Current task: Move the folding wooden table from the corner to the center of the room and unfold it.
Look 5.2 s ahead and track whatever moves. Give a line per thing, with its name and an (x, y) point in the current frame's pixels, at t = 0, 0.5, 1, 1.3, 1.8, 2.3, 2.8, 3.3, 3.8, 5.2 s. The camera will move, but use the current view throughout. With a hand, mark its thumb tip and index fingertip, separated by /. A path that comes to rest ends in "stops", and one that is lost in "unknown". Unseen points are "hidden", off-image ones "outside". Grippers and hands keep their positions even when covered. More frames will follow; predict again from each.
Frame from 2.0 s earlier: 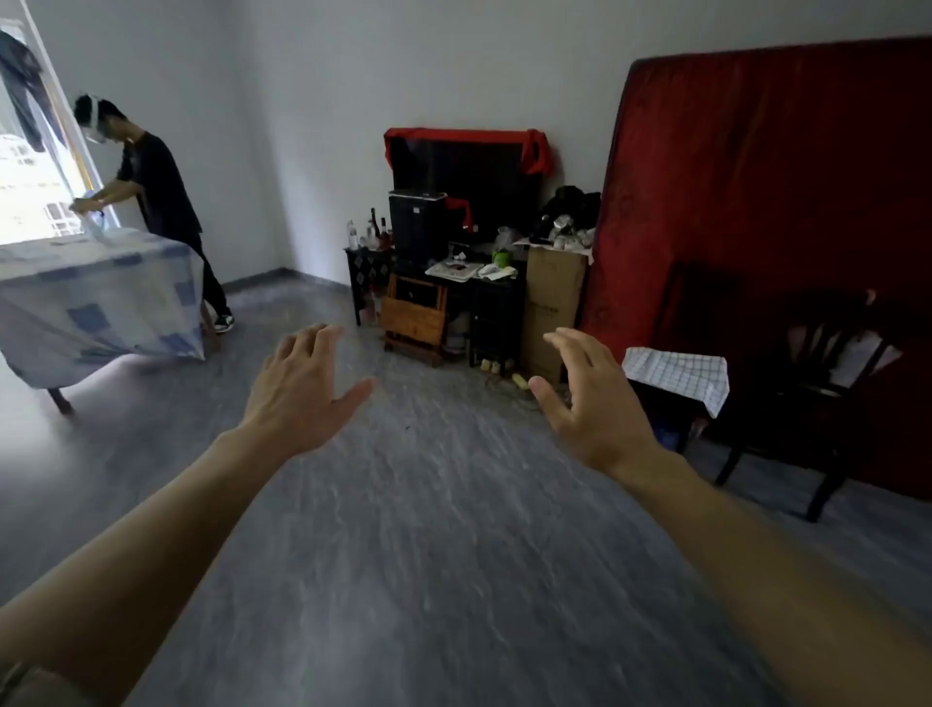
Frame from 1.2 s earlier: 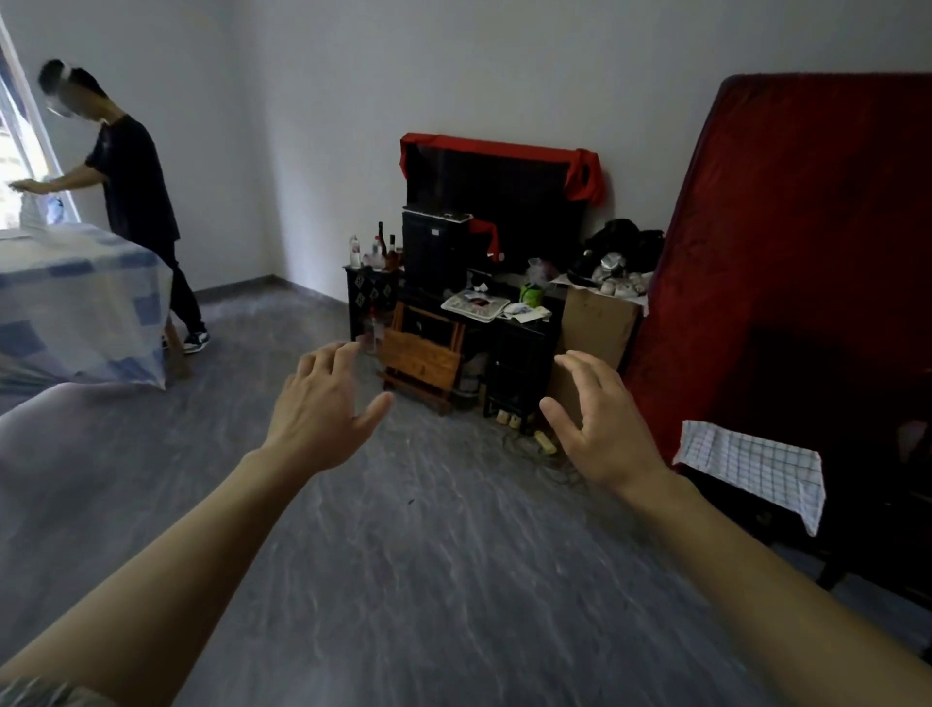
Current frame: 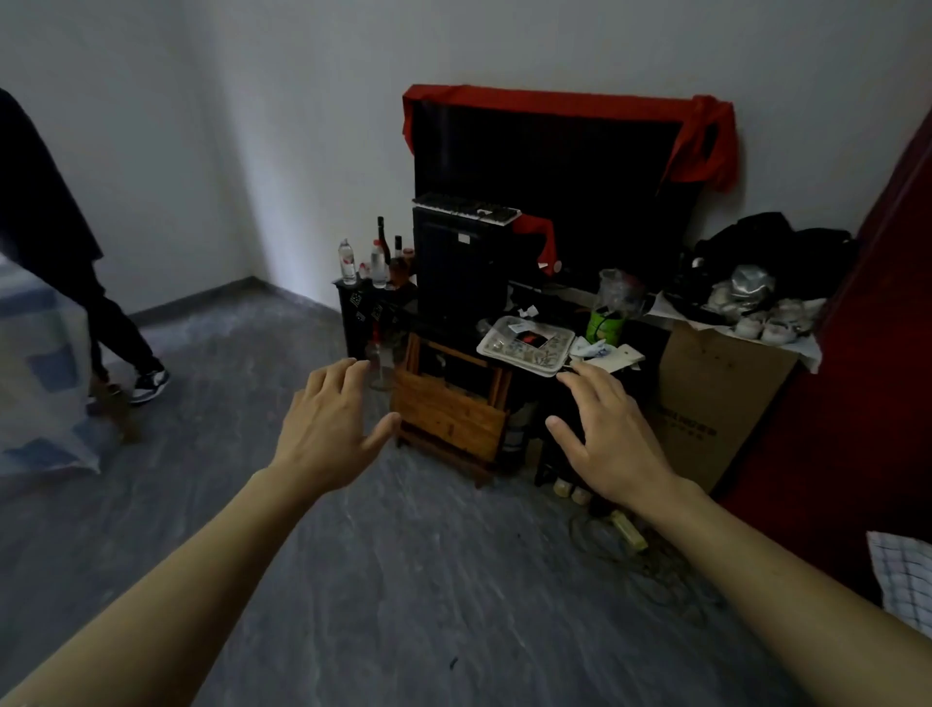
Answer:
folding wooden table: (450, 413) (450, 413) (450, 413) (450, 413) (450, 413) (450, 413) (450, 413) (445, 410) (441, 425) (386, 351)
left hand: (398, 412)/(366, 359) (387, 297)/(374, 271) (418, 269)/(408, 253) (428, 256)/(421, 244) (426, 271)/(426, 264) (425, 306)/(428, 302) (432, 339)/(437, 335) (436, 350)/(442, 343) (426, 363)/(430, 364) (368, 262)/(366, 255)
right hand: (550, 414)/(563, 369) (471, 305)/(488, 283) (474, 270)/(490, 258) (473, 256)/(487, 247) (454, 266)/(473, 266) (452, 308)/(465, 308) (454, 344)/(468, 341) (456, 358)/(470, 353) (443, 372)/(452, 375) (378, 275)/(380, 273)

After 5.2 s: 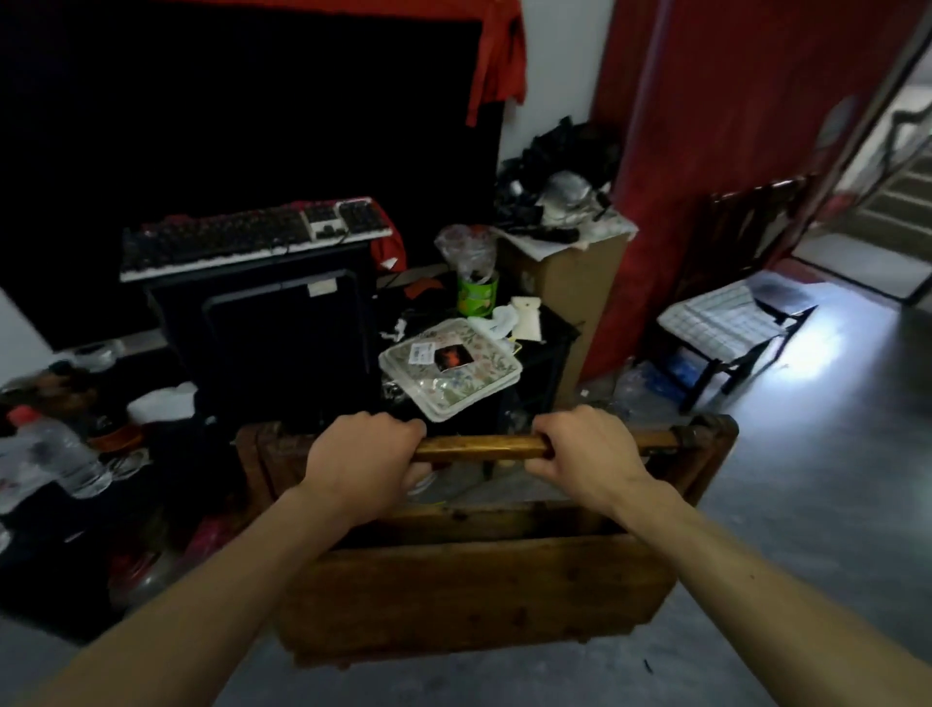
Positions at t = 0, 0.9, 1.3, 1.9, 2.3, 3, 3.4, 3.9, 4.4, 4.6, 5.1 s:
folding wooden table: (481, 551) outside outside outside outside hidden hidden hidden outside outside outside
left hand: (430, 462)/(410, 454) outside outside outside unknown
right hand: (524, 463)/(541, 455) outside outside unknown

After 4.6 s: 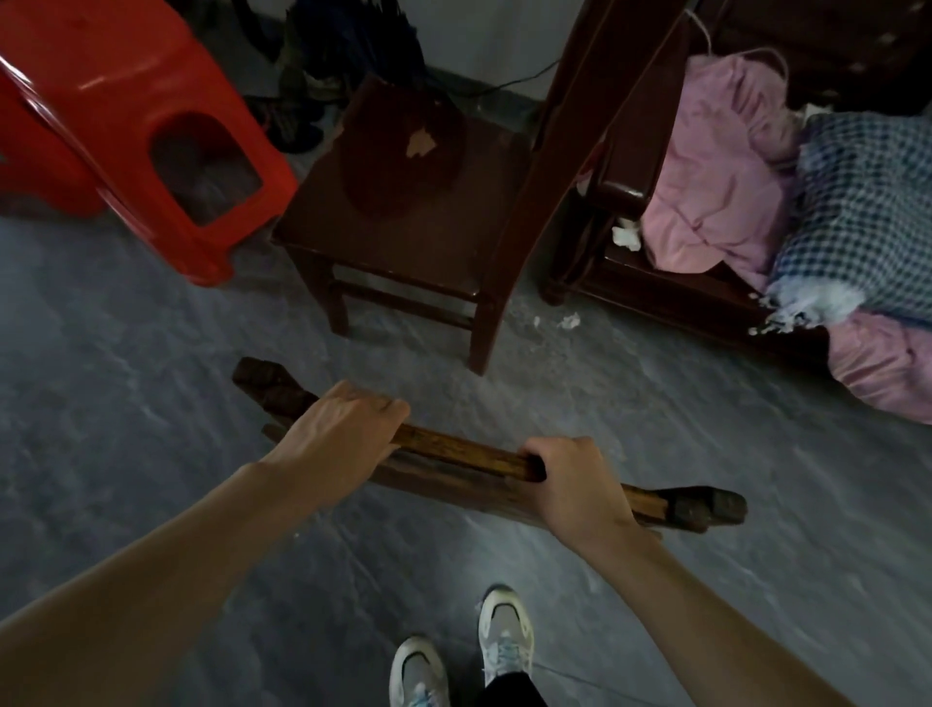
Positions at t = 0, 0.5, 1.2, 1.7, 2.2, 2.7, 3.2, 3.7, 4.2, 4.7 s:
folding wooden table: (466, 469) (471, 461) (478, 470) (577, 540) (624, 540) (652, 526) (664, 542) (618, 527) (606, 521) (596, 541)
left hand: (396, 441)/(396, 425) (415, 432)/(420, 419) (546, 472)/(512, 459) (718, 537)/(638, 511) (720, 544)/(658, 534) (708, 535)/(653, 539) (692, 540)/(676, 556) (678, 531)/(631, 535) (640, 543)/(614, 536) (622, 608)/(591, 609)
right hand: (511, 469)/(518, 480) (516, 456)/(518, 458) (590, 475)/(556, 451) (738, 582)/(648, 518) (724, 569)/(674, 486) (652, 550)/(627, 484) (662, 555)/(653, 503) (649, 521)/(630, 504) (644, 517)/(637, 523) (636, 498)/(623, 504)

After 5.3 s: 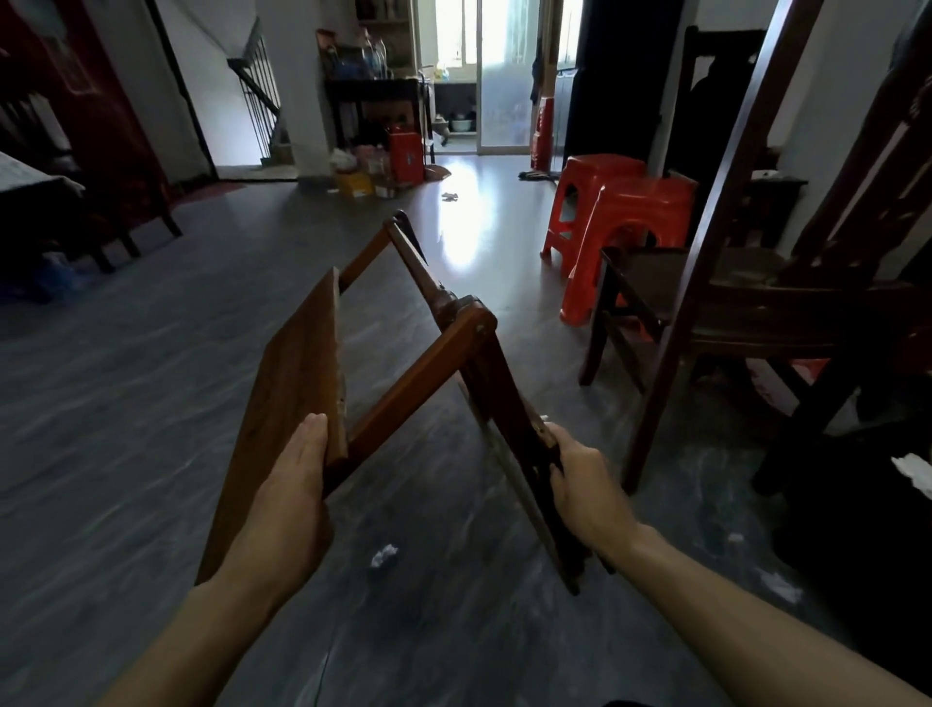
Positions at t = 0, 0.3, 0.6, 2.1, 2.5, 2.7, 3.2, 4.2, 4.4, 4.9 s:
folding wooden table: (430, 379) (357, 390) (349, 383) (543, 389) (548, 397) (551, 395) (515, 390) (520, 376) (518, 371) (522, 347)
left hand: (325, 495)/(321, 408) (234, 514)/(224, 425) (206, 498)/(216, 404) (455, 449)/(460, 373) (468, 469)/(481, 393) (476, 471)/(488, 399) (438, 460)/(434, 393) (358, 455)/(382, 373) (345, 432)/(373, 350) (353, 388)/(380, 312)
right hand: (555, 457)/(530, 428) (519, 451)/(496, 421) (521, 443)/(495, 414) (561, 464)/(556, 436) (566, 483)/(562, 461) (564, 487)/(561, 459) (544, 482)/(543, 454) (646, 455)/(637, 397) (642, 451)/(637, 392) (627, 430)/(630, 378)

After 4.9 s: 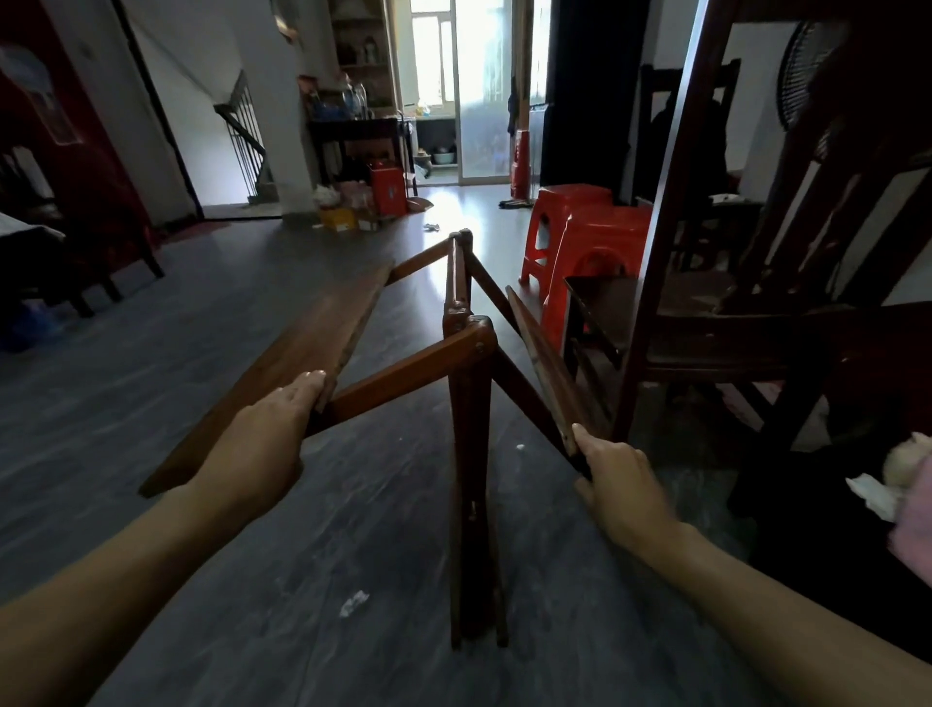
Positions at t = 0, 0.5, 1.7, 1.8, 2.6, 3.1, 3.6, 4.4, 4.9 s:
folding wooden table: (463, 391) (399, 357) (324, 351) (314, 352) (246, 364) (281, 367) (293, 372) (286, 374) (242, 357)
left hand: (293, 440)/(319, 363) (218, 395)/(258, 325) (184, 383)/(214, 325) (168, 387)/(199, 324) (75, 374)/(117, 321) (167, 387)/(189, 328) (175, 392)/(200, 334) (159, 389)/(201, 332) (113, 348)/(161, 299)
right hand: (571, 469)/(573, 415) (515, 431)/(505, 407) (419, 416)/(426, 400) (420, 416)/(425, 398) (380, 427)/(388, 396) (360, 462)/(384, 446) (390, 487)/(387, 464) (372, 479)/(386, 461) (331, 441)/(356, 385)

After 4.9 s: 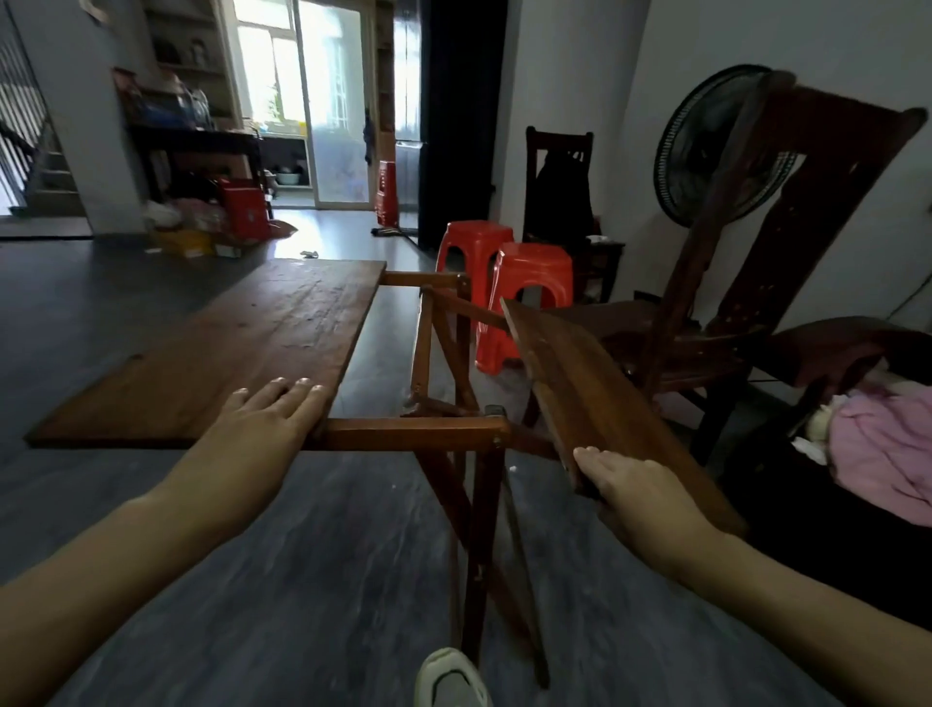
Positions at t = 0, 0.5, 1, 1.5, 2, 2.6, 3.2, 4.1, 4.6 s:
folding wooden table: (449, 426) (474, 423) (482, 389) (518, 401) (545, 417) (547, 419) (542, 423) (535, 452) (544, 464)
left hand: (267, 441)/(324, 372) (312, 441)/(363, 374) (357, 414)/(408, 357) (423, 446)/(467, 382) (471, 475)/(505, 415) (470, 475)/(499, 409) (482, 489)/(509, 423) (495, 567)/(512, 476) (520, 593)/(533, 504)
right hand: (571, 493)/(562, 436) (615, 452)/(587, 413) (613, 405)/(583, 397) (628, 433)/(600, 428) (644, 458)/(619, 443) (648, 455)/(612, 417) (606, 478)/(573, 454) (584, 543)/(548, 501) (613, 586)/(576, 538)

